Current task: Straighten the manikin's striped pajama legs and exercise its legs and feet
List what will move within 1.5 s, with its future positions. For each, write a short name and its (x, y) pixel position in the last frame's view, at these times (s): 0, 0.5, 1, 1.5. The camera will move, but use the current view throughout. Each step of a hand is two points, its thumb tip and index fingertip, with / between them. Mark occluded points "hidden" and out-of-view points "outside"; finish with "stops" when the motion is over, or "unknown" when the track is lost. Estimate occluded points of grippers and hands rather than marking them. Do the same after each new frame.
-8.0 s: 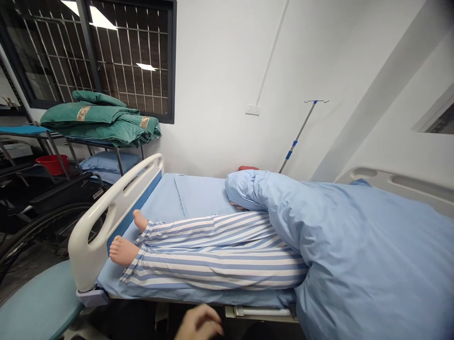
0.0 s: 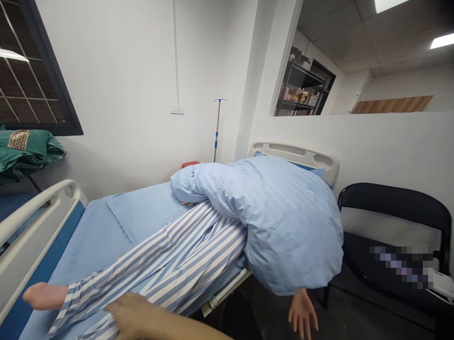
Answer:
manikin leg in striped pajamas: (156, 247) (156, 247) (159, 242) (156, 227)
right hand: outside/(104, 318) (187, 252)/(186, 242) (191, 234)/(191, 234) (187, 230)/(186, 230)

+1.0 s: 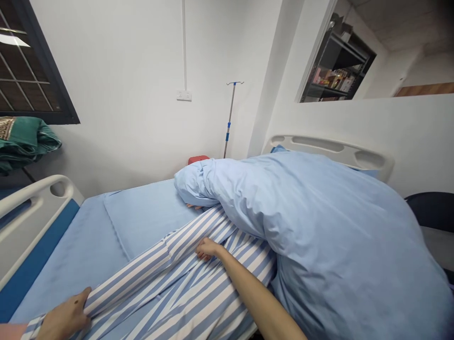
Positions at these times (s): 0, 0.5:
manikin leg in striped pajamas: (156, 262) (152, 243)
left hand: (79, 314)/(90, 291) (69, 279)/(76, 263)

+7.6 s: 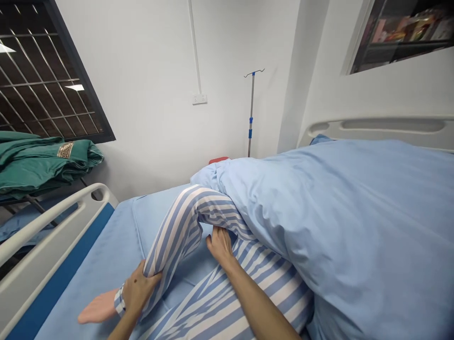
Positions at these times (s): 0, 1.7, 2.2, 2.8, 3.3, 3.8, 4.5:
manikin leg in striped pajamas: (188, 210) (143, 267) (126, 298) stops
manikin leg in striped pajamas: (209, 312) (209, 312) (187, 331) (185, 300) (208, 273) (188, 286) (193, 282)
left hand: (153, 269)/(147, 264) (108, 301)/(110, 277) outside outside outside outside outside

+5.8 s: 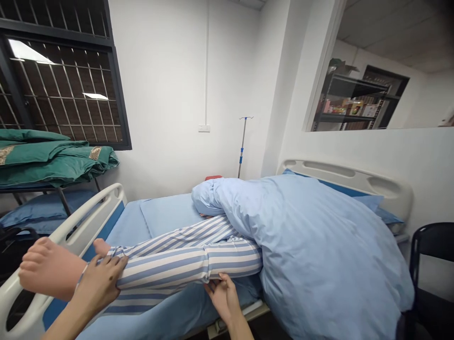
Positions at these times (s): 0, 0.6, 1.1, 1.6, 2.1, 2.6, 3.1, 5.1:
manikin leg in striped pajamas: (181, 267) (199, 260) (191, 267) (180, 278) (179, 288) (182, 290) (186, 282) (186, 282)
left hand: (110, 282)/(128, 260) (148, 303)/(154, 283) (131, 295)/(138, 276) (99, 299)/(116, 283) (105, 311)/(120, 293) (109, 317)/(124, 295) (122, 305)/(132, 289) unknown
right hand: (220, 275)/(219, 274) (235, 265)/(231, 264) (232, 265)/(226, 265) (216, 280)/(210, 280) (208, 289)/(207, 290) (192, 313)/(193, 311) (51, 312)/(60, 309) (108, 269)/(119, 255)

